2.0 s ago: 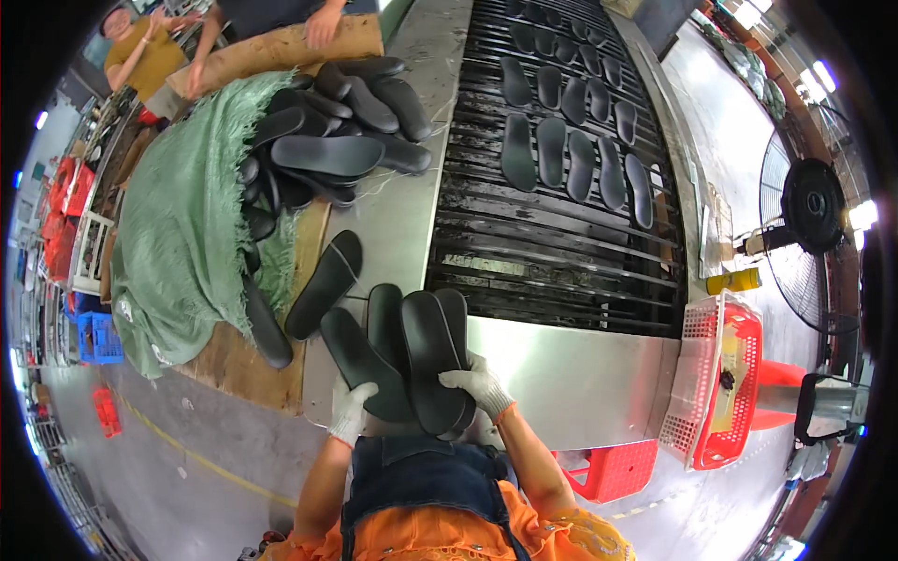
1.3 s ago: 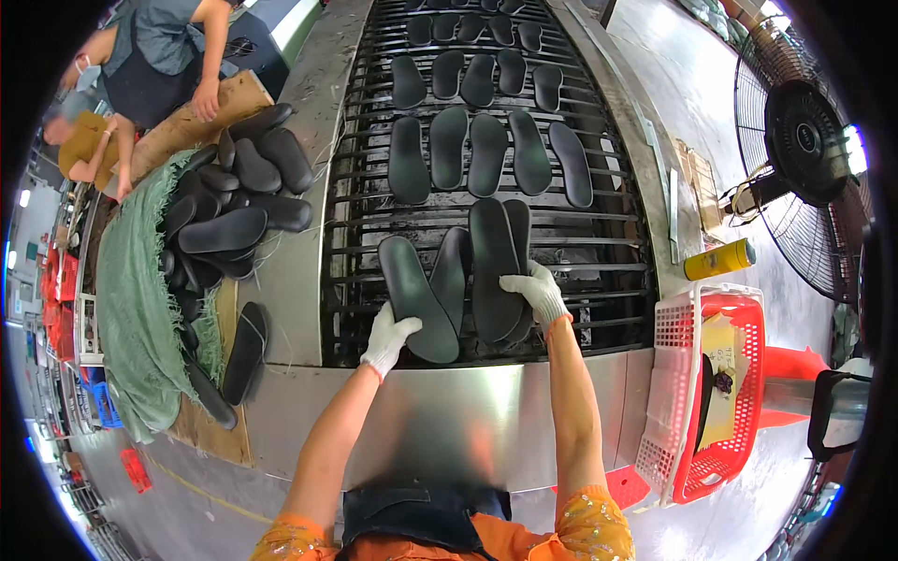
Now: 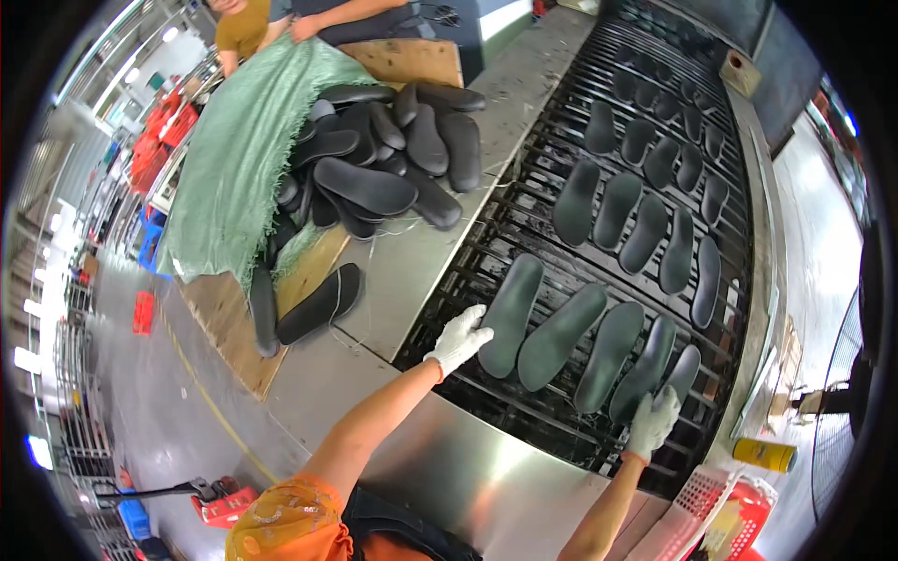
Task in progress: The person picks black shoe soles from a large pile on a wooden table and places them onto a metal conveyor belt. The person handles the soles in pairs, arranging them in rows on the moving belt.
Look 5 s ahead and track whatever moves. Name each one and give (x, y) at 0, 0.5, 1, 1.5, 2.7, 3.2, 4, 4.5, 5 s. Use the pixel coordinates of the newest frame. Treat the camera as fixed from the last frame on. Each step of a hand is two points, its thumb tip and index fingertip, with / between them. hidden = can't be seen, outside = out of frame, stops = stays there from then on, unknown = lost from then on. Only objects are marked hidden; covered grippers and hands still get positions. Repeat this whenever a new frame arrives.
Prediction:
black shoe sole: (511, 314) (562, 213) stops
black shoe sole: (679, 381) (654, 347) stops
black shoe sole: hidden hidden hidden hidden hidden hidden hidden (371, 254) (386, 296)
black shoe sole: hidden hidden hidden hidden hidden hidden (344, 367) (424, 394) (480, 415)
left hand: (488, 331)/(484, 309) (370, 254)/(348, 239) (367, 218)/(348, 207) (344, 245)/(331, 228) (292, 370)/(293, 352) (294, 378)/(291, 356) (303, 389)/(304, 360) (367, 283)/(365, 268) (383, 303)/(387, 296)
right hand: (650, 396)/(669, 388) (506, 258)/(526, 232) (462, 166)/(484, 133) (405, 200)/(417, 165) (325, 353)/(336, 317) (314, 368)/(350, 329) (324, 377)/(338, 358) (398, 400)/(420, 374) (461, 416)/(477, 403)

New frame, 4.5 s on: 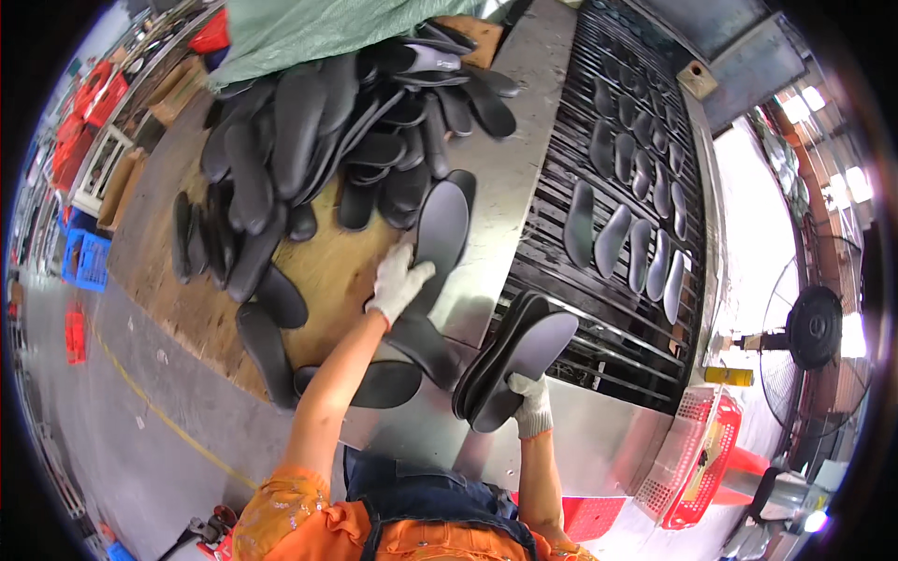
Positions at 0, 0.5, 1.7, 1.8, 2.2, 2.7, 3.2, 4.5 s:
black shoe sole: (441, 238) (481, 284) (588, 319) (578, 310) (574, 300) (573, 274) stops
black shoe sole: hidden hidden (609, 312) (603, 287) stops
black shoe sole: (526, 369) (554, 375) (613, 323) (613, 323) (613, 323) (631, 297) (638, 253) (638, 253)
black shoe sole: hidden hidden (645, 338) (644, 340) (656, 321) stops
black shoe sole: hidden hidden (667, 345) (667, 345) (695, 334) (675, 329) stops
left hand: (426, 269)/(410, 251) (450, 288)/(444, 280) (552, 322)/(547, 317) (542, 313)/(537, 309) (539, 301)/(536, 295) (532, 322)/(525, 306) (368, 371)/(357, 358) (290, 377)/(248, 355)
right hand: (506, 381)/(509, 352) (543, 379)/(548, 365) (639, 348)/(637, 341) (643, 347)/(642, 342) (648, 341)/(662, 333) (600, 333)/(608, 311) (474, 358)/(467, 325) (393, 395)/(388, 364)

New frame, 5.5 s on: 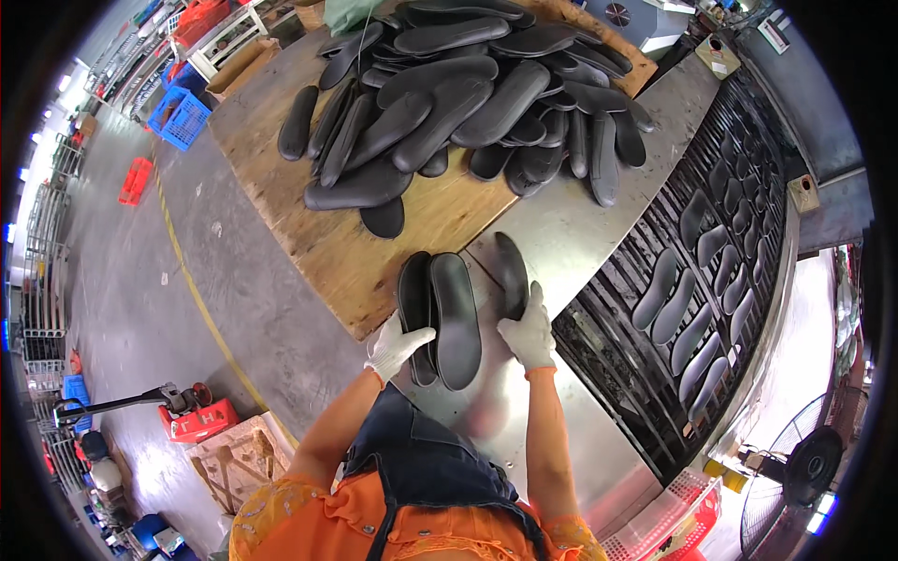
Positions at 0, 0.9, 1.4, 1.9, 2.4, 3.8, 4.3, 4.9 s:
black shoe sole: hidden hidden hidden hidden hidden (640, 339) (628, 324) (647, 304)
black shoe sole: hidden hidden hidden hidden hidden (651, 357) (661, 336) (661, 336)
black shoe sole: hidden hidden hidden hidden hidden (656, 384) (664, 390) (695, 375)
black shoe sole: hidden hidden hidden hidden hidden (706, 382) (701, 406) (708, 389)
left hand: (432, 333)/(422, 309) (447, 344)/(446, 341) (360, 222)/(356, 177) (404, 296)/(401, 277) (481, 369)/(481, 344) (624, 339)/(618, 328) (611, 315)/(603, 307) (614, 326)/(607, 300)
right hand: (507, 324)/(530, 286) (464, 364)/(462, 335) (497, 374)/(496, 347) (497, 373)/(496, 347) (511, 376)/(522, 345) (664, 391)/(690, 390) (670, 410)/(690, 413) (664, 379)/(674, 374)

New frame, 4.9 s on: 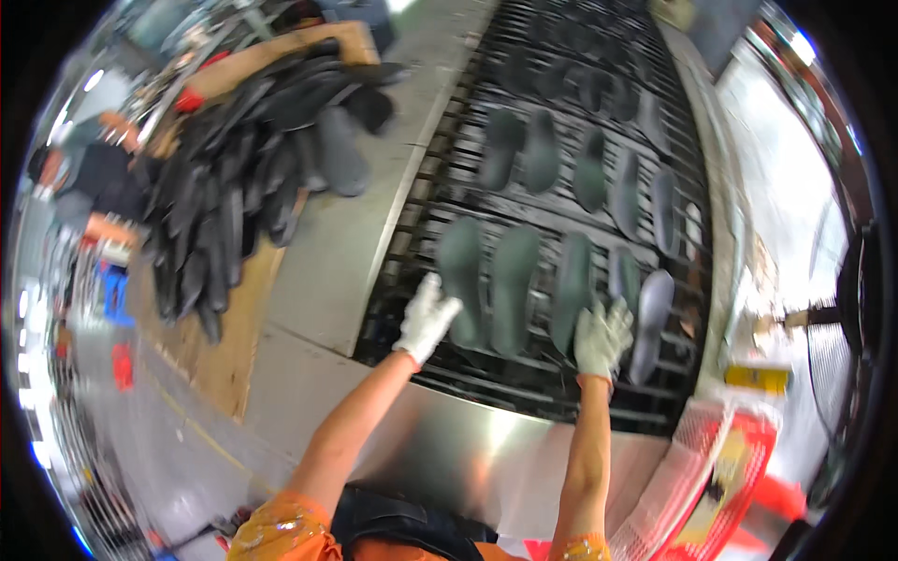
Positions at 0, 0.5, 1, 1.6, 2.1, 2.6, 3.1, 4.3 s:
black shoe sole: (571, 292) (562, 296) (526, 260) stops
black shoe sole: (623, 288) (594, 275) stops
stack of black shoe soles: hidden hidden hidden hidden (269, 267) (291, 361) (300, 379) (354, 373)
left hand: (454, 300)/(438, 276) (390, 345)/(384, 328) (256, 293)/(236, 280) (246, 268)/(215, 250) (279, 303)/(262, 279) (301, 387)/(302, 370) (301, 413)/(306, 389) (256, 270)/(222, 248)
right hand: (586, 314)/(602, 299) (528, 339)/(549, 319) (336, 293)/(359, 262) (283, 212)/(314, 184) (281, 309)/(291, 265) (314, 408)/(313, 361) (306, 385)/(317, 360) (354, 395)/(363, 372)

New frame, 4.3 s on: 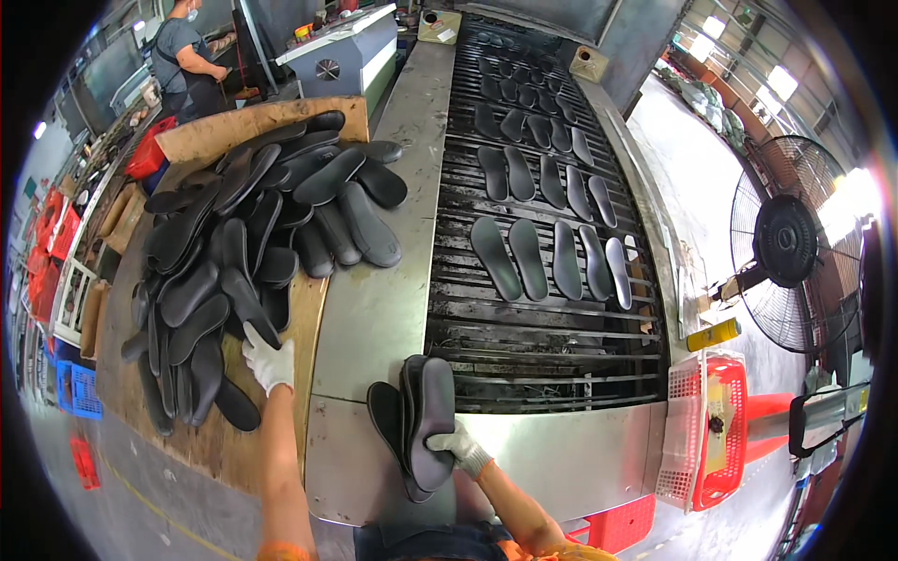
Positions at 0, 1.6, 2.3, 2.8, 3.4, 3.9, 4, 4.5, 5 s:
black shoe sole: (250, 306) (496, 345) (495, 335) (507, 320) (507, 320) hidden hidden hidden hidden
stack of black shoe soles: (418, 424) (596, 353) (596, 334) (615, 323) hidden hidden hidden hidden hidden
heap of black shoe soles: (203, 302) (203, 302) (203, 302) (203, 302) (203, 302) (161, 338) (163, 336) (164, 331) (170, 351)
black shoe sole: hidden hidden hidden (196, 336) (196, 336) (196, 336) (196, 336) (196, 336) (194, 357)
black shoe sole: hidden hidden hidden hidden (154, 337) (154, 337) (154, 337) (154, 337) (162, 355)
left hand: (285, 345)/(242, 324) (485, 378)/(478, 357) (489, 371)/(467, 349) (433, 404)/(423, 392) (198, 406)/(186, 395) (154, 362)/(136, 352) (154, 355)/(135, 345) (151, 353)/(140, 346) (156, 361)/(144, 347)
right hand: (426, 442)/(423, 422) (613, 361)/(615, 358) (623, 345)/(632, 322) (605, 335)/(610, 319) (294, 342)/(280, 325) (142, 277)/(139, 262) (141, 264)/(141, 249) (148, 261)/(160, 240) (147, 303)/(158, 283)

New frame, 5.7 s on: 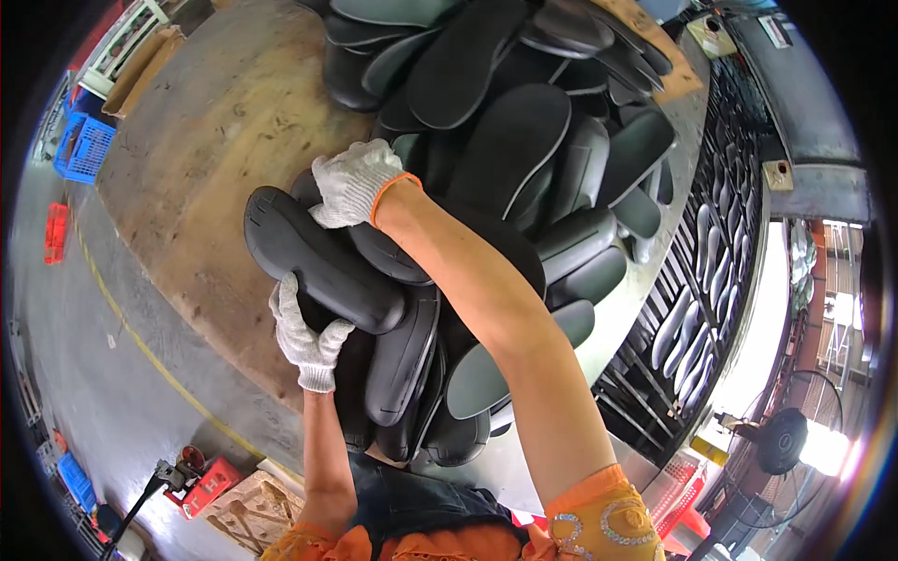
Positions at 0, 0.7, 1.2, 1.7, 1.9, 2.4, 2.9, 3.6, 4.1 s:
heap of black shoe soles: (400, 302) (467, 362) (466, 336) stops
black shoe sole: (512, 362) (578, 395) (568, 379) (563, 449) (499, 454) (587, 471) (581, 457) (570, 459) (577, 468)
black shoe sole: (401, 356) (491, 418) (484, 396) (453, 415) (477, 418) (577, 453) (575, 449) stops
left hand: (357, 322)/(286, 272) (437, 359)/(371, 321) (472, 420)/(448, 364) (430, 440)/(439, 389) (445, 455)/(453, 421) (527, 453)/(524, 403) (503, 431)/(500, 389) (527, 472)/(536, 449) (522, 448)/(547, 415)
right hand: (316, 213)/(339, 176) (492, 312)/(511, 278) (549, 378)/(589, 364) (554, 458)/(554, 430) (497, 471)/(498, 441) (565, 484)/(574, 460) (570, 468)/(571, 449) (559, 475)/(559, 450) (565, 476)/(567, 456)

